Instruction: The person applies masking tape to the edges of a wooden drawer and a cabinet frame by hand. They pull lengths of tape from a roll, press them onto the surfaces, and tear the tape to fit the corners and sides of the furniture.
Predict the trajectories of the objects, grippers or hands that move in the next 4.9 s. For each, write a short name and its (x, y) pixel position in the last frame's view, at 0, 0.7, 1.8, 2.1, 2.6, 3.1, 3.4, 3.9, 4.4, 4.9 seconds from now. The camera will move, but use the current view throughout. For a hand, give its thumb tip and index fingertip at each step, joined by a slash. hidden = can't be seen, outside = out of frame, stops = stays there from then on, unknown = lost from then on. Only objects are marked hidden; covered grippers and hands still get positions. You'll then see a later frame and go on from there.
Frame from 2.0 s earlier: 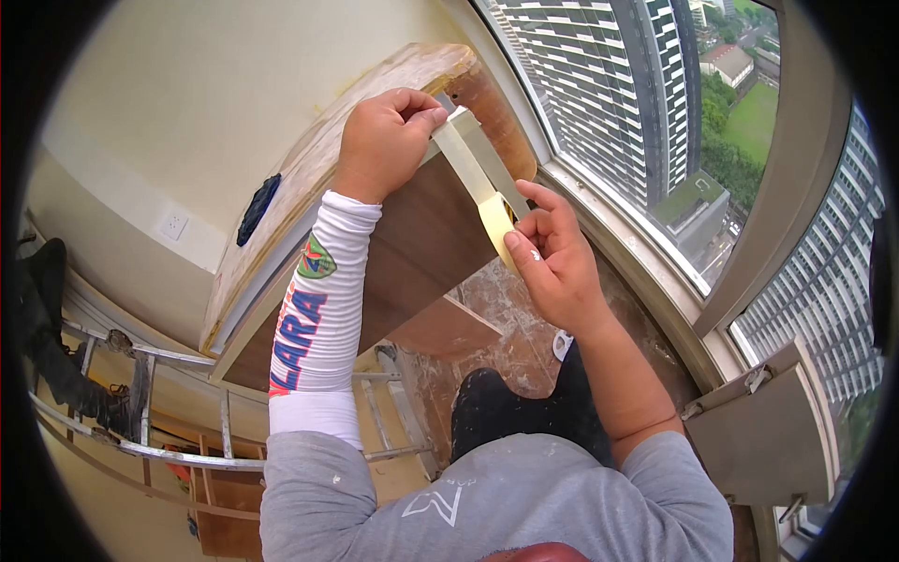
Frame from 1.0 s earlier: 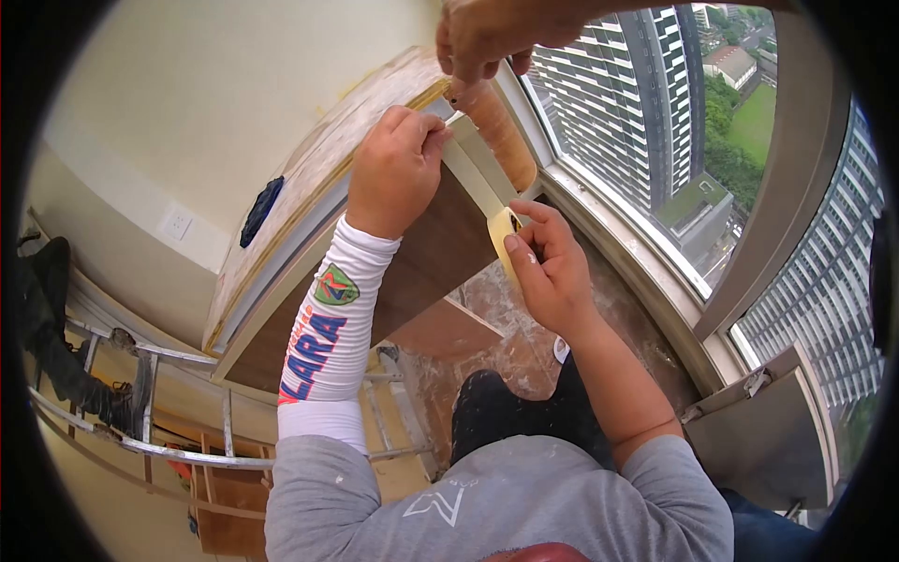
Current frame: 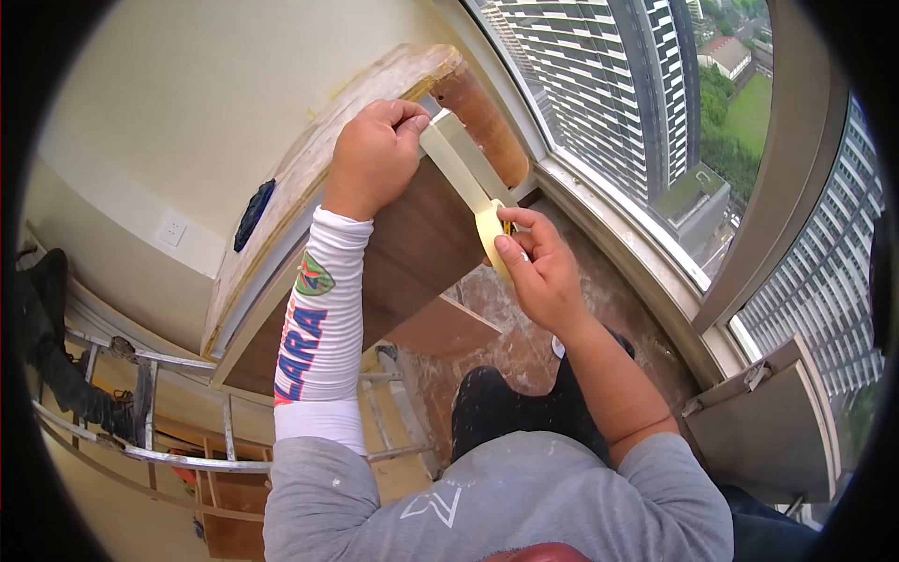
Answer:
roll of masking tape: (494, 236) (529, 266) (524, 261) (525, 261) (526, 274) (507, 284) (524, 315) (540, 314) (531, 330) (484, 332)
wooden drawer with brown front: (391, 261) (391, 261) (391, 261) (391, 261) (391, 261) (391, 261) (391, 261) (364, 271) (381, 274) (397, 288)
left hand: (426, 123)/(417, 120) (440, 132)/(422, 122) (478, 181)/(453, 101) (509, 221)/(498, 144) (520, 218)/(512, 198) (522, 218)/(511, 206) (513, 222)/(502, 204) (399, 164)/(384, 157) (384, 159)/(378, 167) (367, 200)/(367, 179)
right hand: (501, 243)/(500, 216) (519, 256)/(520, 245) (517, 241)/(513, 240) (517, 243)/(513, 241) (518, 243)/(509, 233) (512, 253)/(511, 248) (520, 298)/(522, 297) (535, 289)/(537, 288) (520, 302)/(523, 303) (468, 307)/(470, 303)

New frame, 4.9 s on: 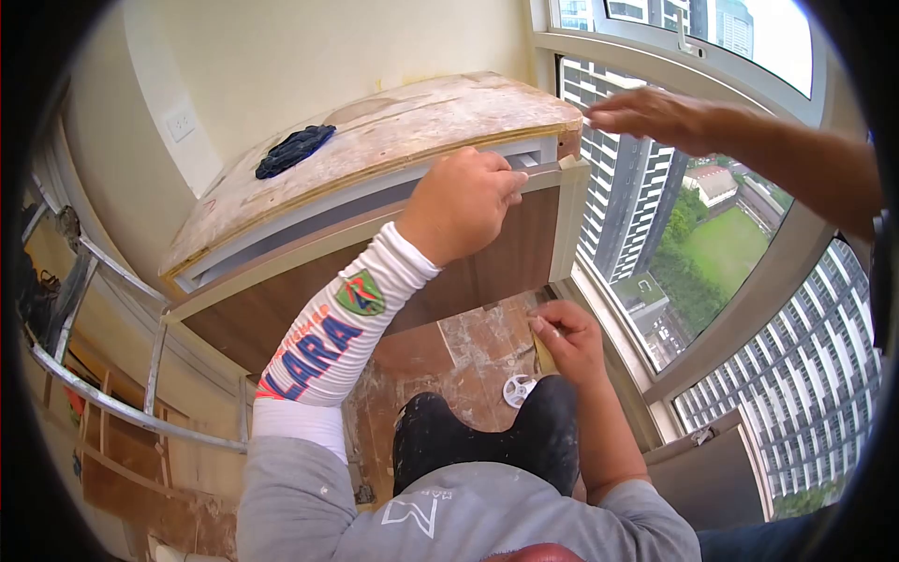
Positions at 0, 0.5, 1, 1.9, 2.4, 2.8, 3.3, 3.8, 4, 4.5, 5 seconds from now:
roll of masking tape: (542, 347) (548, 287) (531, 188) (538, 142) (538, 136) (530, 137) (513, 139) (416, 161) (419, 162) (298, 204) (164, 273)
wooden drawer with brown front: (428, 288) (413, 276) stops
left hand: (516, 197)/(520, 179) (546, 319)/(545, 260) (549, 215)/(542, 170) (553, 145)/(539, 111) (537, 136)/(526, 110) (530, 132)/(525, 109) (509, 143)/(507, 106) (405, 160)/(426, 108) (398, 192)/(415, 145) (296, 216)/(311, 176) (144, 239)/(168, 241)
right hand: (536, 322)/(535, 320) (578, 252)/(568, 241) (605, 159)/(597, 162) (595, 141)/(598, 142) (593, 152)/(603, 156) (583, 156)/(592, 157) (585, 158)/(577, 152) (591, 156)/(587, 147) (590, 154)/(589, 145) (598, 155)/(597, 142) (594, 143)/(582, 137)

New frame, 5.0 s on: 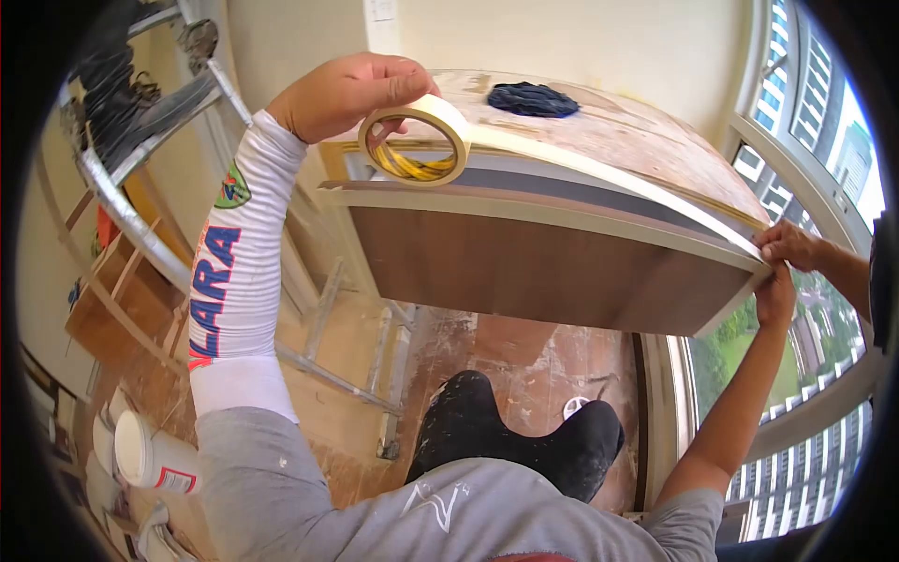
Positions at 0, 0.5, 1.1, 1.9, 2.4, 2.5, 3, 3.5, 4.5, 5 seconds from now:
roll of masking tape: (414, 140) (295, 168) (279, 196) (293, 212) (302, 221) (299, 221) (299, 222) (299, 234) (310, 239) (288, 265)
left hand: (428, 82)/(434, 107) (306, 129)/(299, 148) (299, 175)/(286, 179) (310, 188)/(298, 194) (308, 190)/(306, 193) (311, 190)/(307, 193) (309, 191)/(313, 194) (296, 198)/(307, 205) (316, 219)/(323, 216) (295, 257)/(292, 257)
right hand: (775, 251)/(766, 239) (767, 246)/(756, 245) (770, 251)/(764, 237) (762, 259)/(760, 257) (740, 272)/(754, 273) (645, 252)/(684, 212) (303, 248)/(310, 180) (290, 259)/(288, 199) (328, 242)/(311, 214) (333, 235)/(320, 213)

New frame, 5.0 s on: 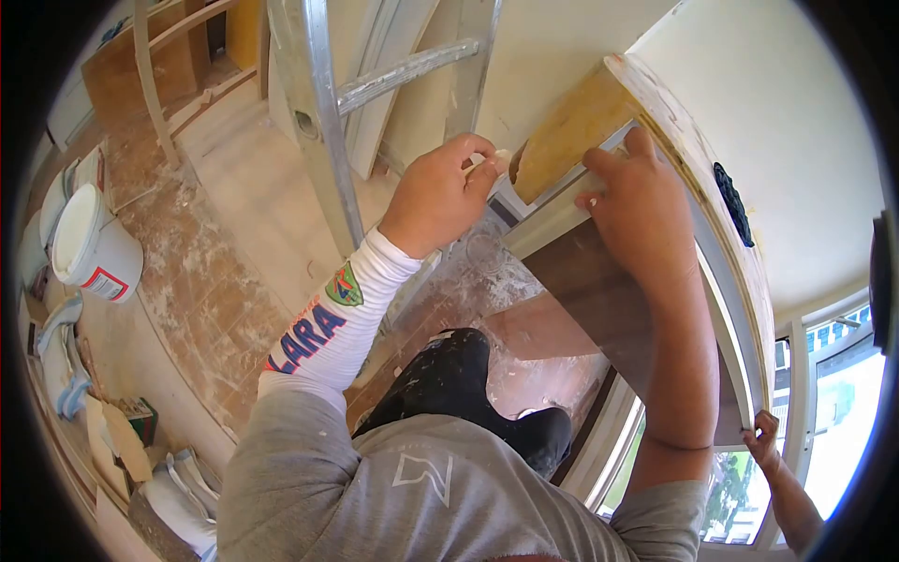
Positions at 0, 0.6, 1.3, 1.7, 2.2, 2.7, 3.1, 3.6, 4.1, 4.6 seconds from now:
roll of masking tape: (478, 166) (582, 129) (587, 124) (614, 134) (721, 218) (724, 227) (716, 227) (707, 220) (640, 251) (592, 228)
wooden drawer with brown front: (628, 316) (628, 316) (628, 316) (628, 316) (628, 316) (628, 316) (684, 361) (678, 360) (647, 300) (641, 269)
left hand: (501, 168)/(486, 158) (609, 159)/(580, 87) (617, 143)/(589, 95) (647, 161)/(616, 100) (715, 253)/(749, 217) (719, 247)/(745, 192) (715, 235)/(745, 190) (707, 229)/(732, 186) (642, 265)/(675, 249) (610, 245)/(620, 199)
right hand: (592, 203)/(595, 166) (603, 217)/(653, 151) (651, 185)/(664, 190) (648, 267)/(710, 232) (735, 322)/(738, 312) (731, 370)/(763, 357) (727, 413)/(753, 413) (733, 414)/(761, 437) (736, 396)/(759, 416) (748, 359)/(778, 375)

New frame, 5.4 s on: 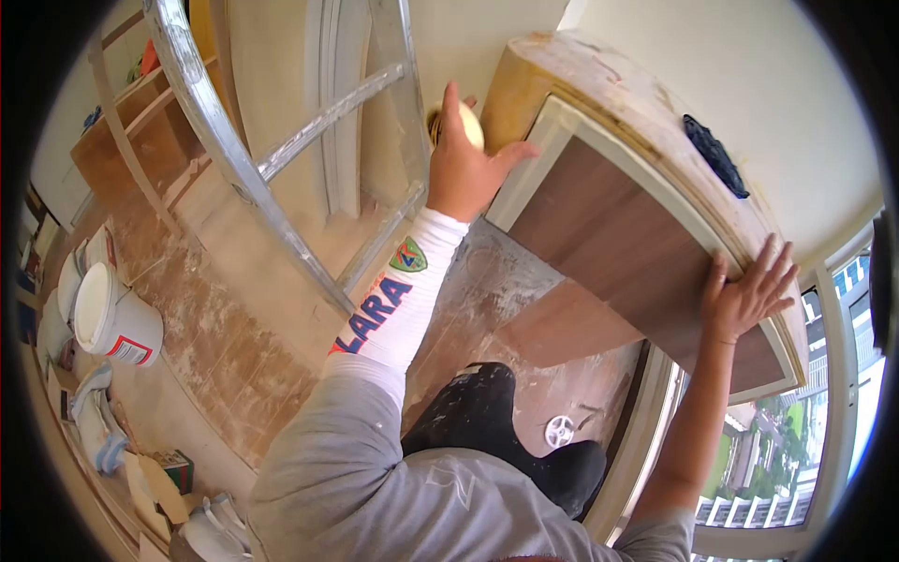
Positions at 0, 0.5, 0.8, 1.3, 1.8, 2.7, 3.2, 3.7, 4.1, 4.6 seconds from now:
roll of masking tape: (457, 128) (422, 209) (430, 214) (563, 296) (752, 325) (693, 414) (664, 436) (688, 409) (699, 405) (701, 408)
left hand: (531, 154)/(444, 88) (486, 226)/(417, 178) (483, 228)/(422, 184) (558, 334)/(564, 259) (726, 344)/(785, 297) (668, 440)/(675, 453) (637, 456)/(636, 468) (669, 435)/(701, 412) (685, 422)/(703, 410) (688, 422)/(711, 402)
right hand: (724, 256)/(775, 241) (715, 259)/(763, 246) (699, 267)/(756, 265) (640, 321)/(689, 310) (717, 397)/(707, 383) (697, 431)/(697, 413) (672, 442)/(673, 431) (695, 409)/(694, 407) (713, 401)/(711, 400) (718, 399)/(711, 401)

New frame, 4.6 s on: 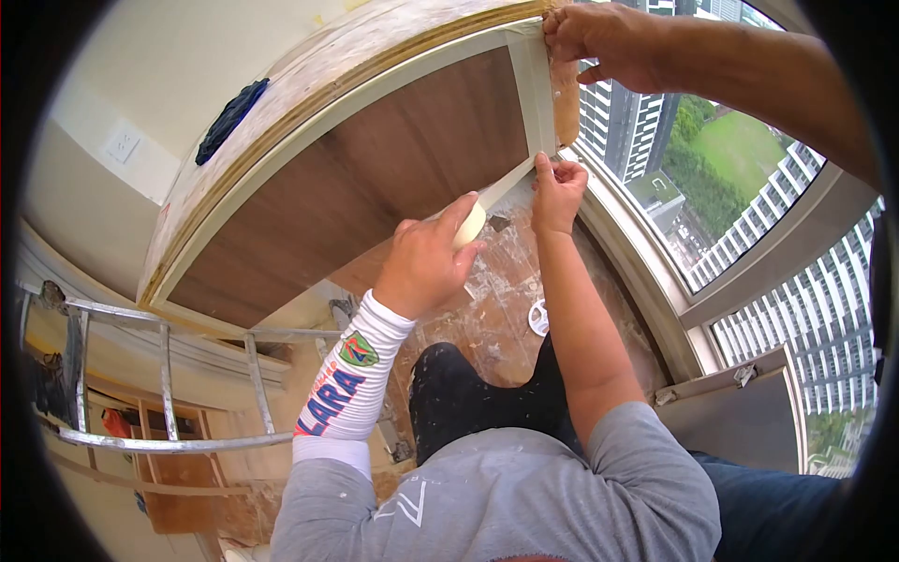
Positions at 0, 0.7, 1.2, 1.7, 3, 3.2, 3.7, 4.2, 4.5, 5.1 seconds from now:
roll of masking tape: (465, 223) (263, 357) (232, 363) (234, 343) hidden hidden hidden hidden hidden (236, 365)
left hand: (476, 250)/(469, 202) (274, 378)/(267, 353) (242, 364)/(236, 370) (239, 340)/(236, 353) (234, 345)/(234, 355) (235, 346)/(234, 355) (236, 347)/(236, 348) (234, 348)/(233, 348) (233, 350)/(233, 347) (247, 357)/(231, 360)
right hand: (544, 153)/(549, 162) (546, 151)/(549, 161) (551, 149)/(556, 157) (544, 149)/(553, 158) (358, 261)/(378, 240) (247, 342)/(249, 335) (239, 334)/(245, 332) (237, 334)/(244, 333) (232, 337)/(241, 337) (244, 348)/(241, 341)

